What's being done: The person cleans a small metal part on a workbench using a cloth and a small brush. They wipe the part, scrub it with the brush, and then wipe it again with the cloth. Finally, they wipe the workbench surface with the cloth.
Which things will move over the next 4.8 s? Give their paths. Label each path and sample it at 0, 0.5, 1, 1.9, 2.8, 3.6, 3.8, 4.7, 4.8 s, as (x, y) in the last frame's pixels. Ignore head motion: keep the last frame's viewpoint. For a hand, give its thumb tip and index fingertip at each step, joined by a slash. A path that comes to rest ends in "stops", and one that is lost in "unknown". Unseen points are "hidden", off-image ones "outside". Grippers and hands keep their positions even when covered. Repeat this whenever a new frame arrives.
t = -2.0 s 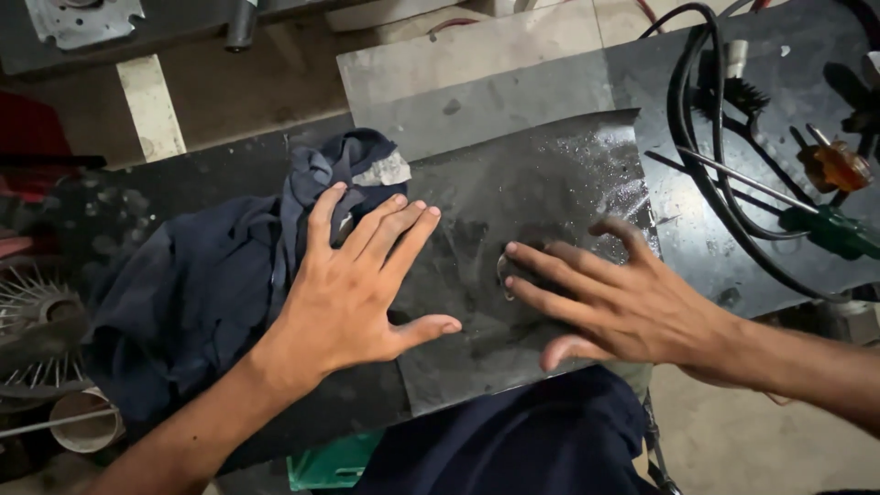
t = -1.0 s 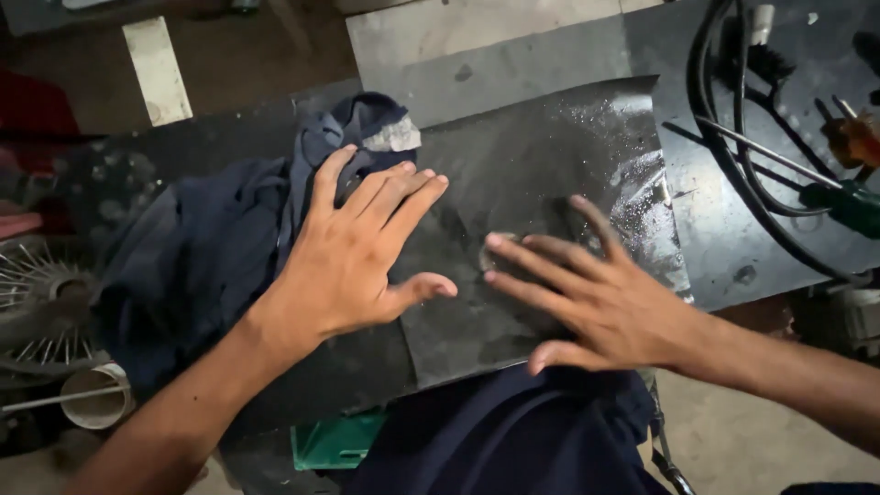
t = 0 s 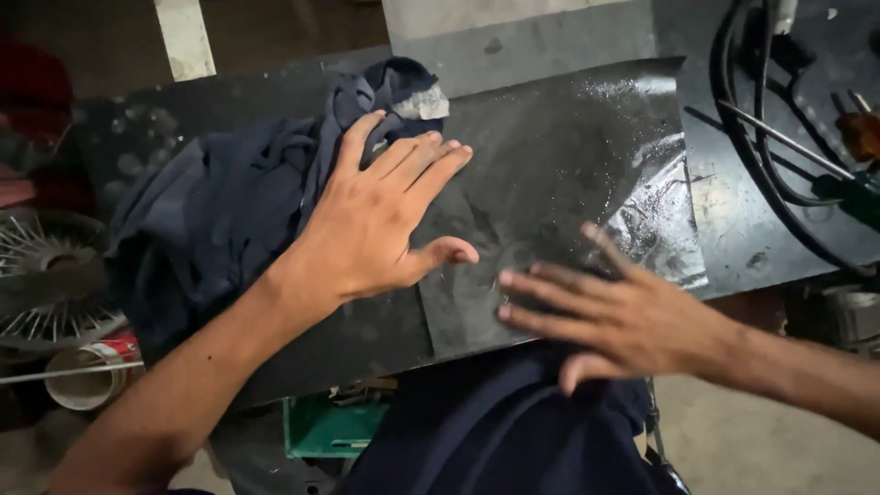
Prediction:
right hand: (552, 396)/(496, 315) (513, 401)/(460, 309) (538, 396)/(484, 316) (520, 417)/(471, 337) (514, 405)/(470, 327) (510, 412)/(469, 332) (500, 401)/(461, 326) (497, 403)/(454, 314) (507, 418)/(463, 330)

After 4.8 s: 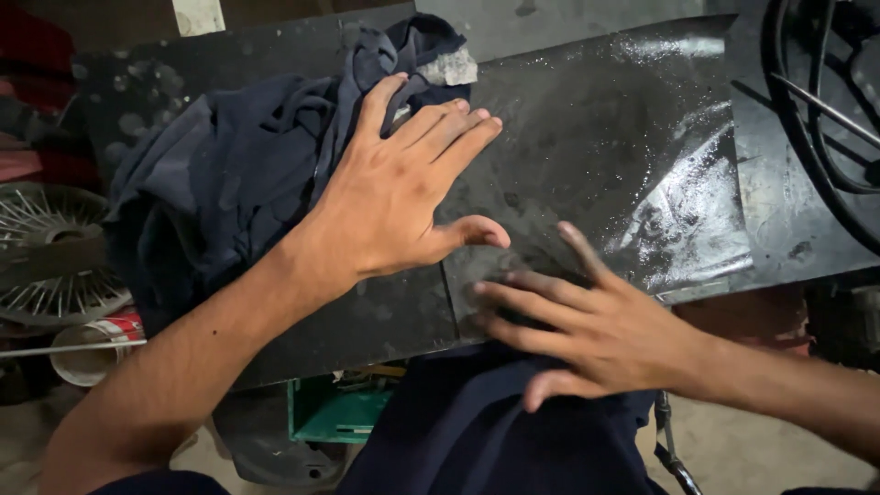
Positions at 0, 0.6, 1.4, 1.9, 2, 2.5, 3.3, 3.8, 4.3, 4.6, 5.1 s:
right hand: (526, 406)/(481, 313) (535, 399)/(486, 315) (531, 396)/(483, 314) (520, 401)/(479, 319) (538, 385)/(494, 307) (534, 402)/(491, 318) (528, 398)/(488, 321) (521, 396)/(478, 317) (515, 389)/(473, 313) (521, 399)/(477, 322) (506, 387)/(472, 312)

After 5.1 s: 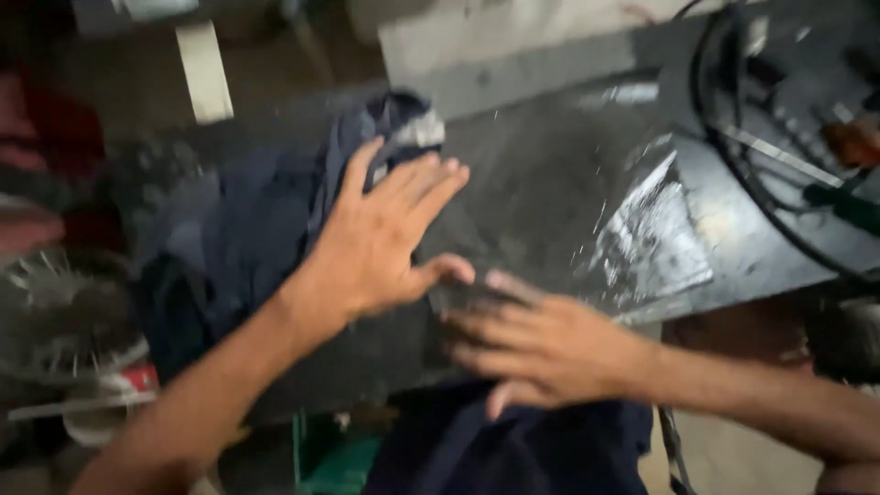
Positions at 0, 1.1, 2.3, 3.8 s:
dark blue cloth: (247, 234) (247, 234) (247, 234) (281, 257)
left hand: (474, 275)/(465, 173) (476, 273)/(469, 172) (477, 276)/(467, 175) (428, 255)/(437, 259)
right hand: (491, 415)/(456, 346) (498, 409)/(457, 343) (492, 385)/(473, 362) (643, 200)/(619, 197)

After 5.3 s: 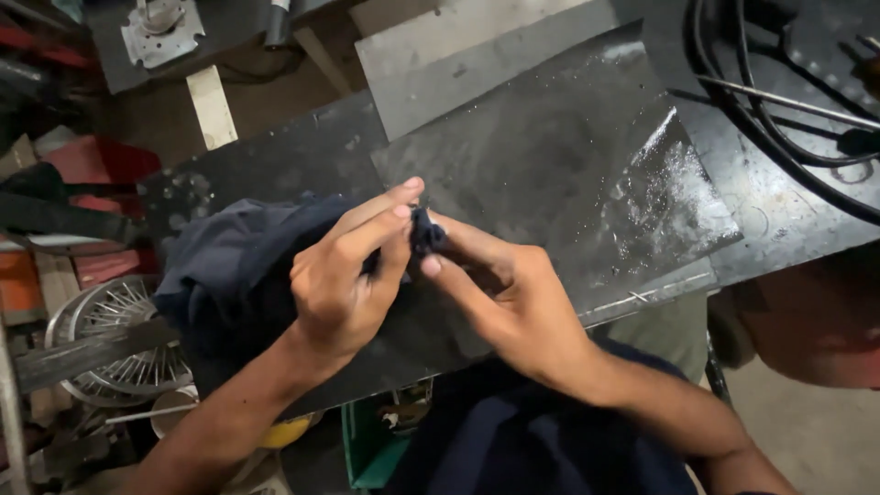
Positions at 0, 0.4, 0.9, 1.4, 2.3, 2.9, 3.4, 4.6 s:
small U-shaped metal part: hidden hidden (428, 244) (462, 264) (457, 246) (453, 247) (449, 252) (361, 199)
left hand: (407, 224)/(401, 214) (377, 223)/(361, 210) (367, 219)/(350, 203) (347, 190)/(376, 176) (366, 208)/(399, 195) (370, 216)/(366, 190) (374, 222)/(374, 195) (366, 205)/(387, 187)
right hand: (428, 267)/(409, 209) (423, 277)/(417, 250) (440, 248)/(445, 254) (502, 236)/(492, 263) (493, 225)/(475, 247) (490, 225)/(472, 246) (484, 228)/(474, 255) (406, 260)/(405, 255)

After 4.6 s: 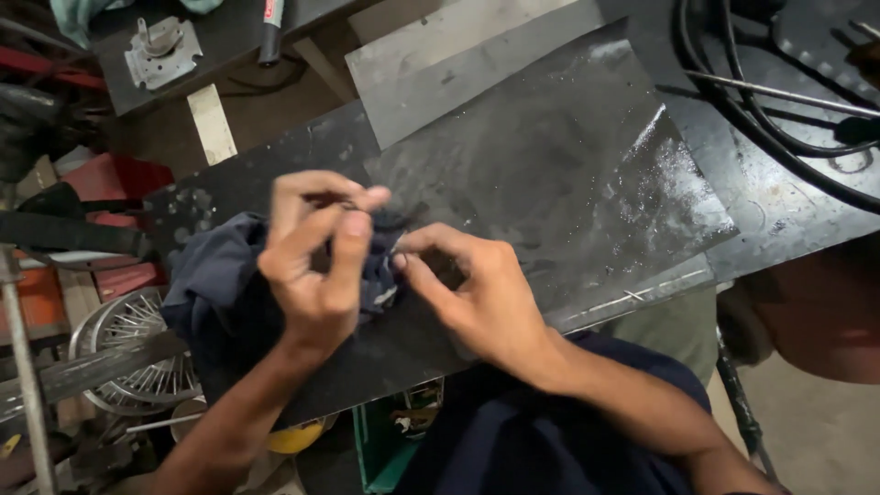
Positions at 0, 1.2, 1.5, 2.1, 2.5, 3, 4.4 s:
small U-shaped metal part: (349, 208) (419, 222) (417, 242) (408, 228) (389, 215) (418, 272) (387, 236)
dark blue cloth: (241, 282) (285, 231) (262, 237) (260, 262) (255, 259) (260, 270) (330, 258)
left hand: (353, 214)/(375, 194) (403, 248)/(410, 246) (393, 256)/(401, 251) (400, 225)/(412, 234) (375, 207)/(389, 220) (416, 238)/(417, 250) (381, 229)/(385, 212)
right hand: (398, 265)/(397, 260) (472, 222)/(443, 204) (441, 248)/(450, 221) (422, 263)/(456, 245) (463, 225)/(467, 209) (436, 233)/(453, 213) (487, 222)/(479, 188)

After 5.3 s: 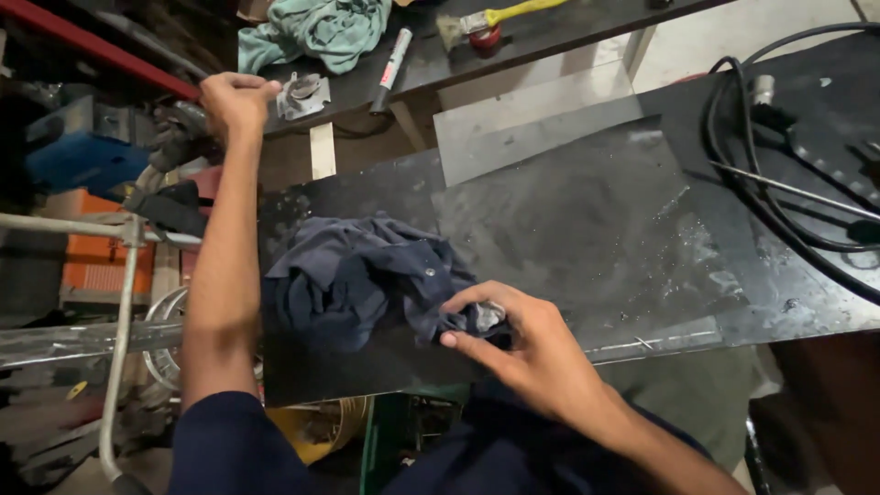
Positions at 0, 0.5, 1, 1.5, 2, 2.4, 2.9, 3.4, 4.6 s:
small U-shaped metal part: (343, 135) (299, 88) (299, 88) hidden hidden hidden hidden hidden hidden
dark blue cloth: (364, 282) (383, 283) (291, 328) (310, 277) (312, 289) stops
dark wet sandpaper sheet: (577, 241) (577, 241) (577, 241) (577, 241) (577, 241) (577, 241) (577, 241) (578, 254) (535, 240)
left hand: (280, 85)/(268, 86) (345, 291)/(348, 246) (288, 333)/(248, 325) (388, 301)/(320, 268) (366, 325)/(361, 322) (383, 323)/(403, 326) (486, 327)/(427, 282) (472, 335)/(430, 278) (526, 363)/(501, 338)
right hand: (446, 338)/(448, 315) (471, 312)/(445, 264) (379, 389)/(354, 361) (712, 424)/(674, 404) (806, 409)/(783, 400) (868, 341)/(828, 306) (837, 453)/(814, 418) (786, 363)/(765, 333) (828, 362)/(798, 349)

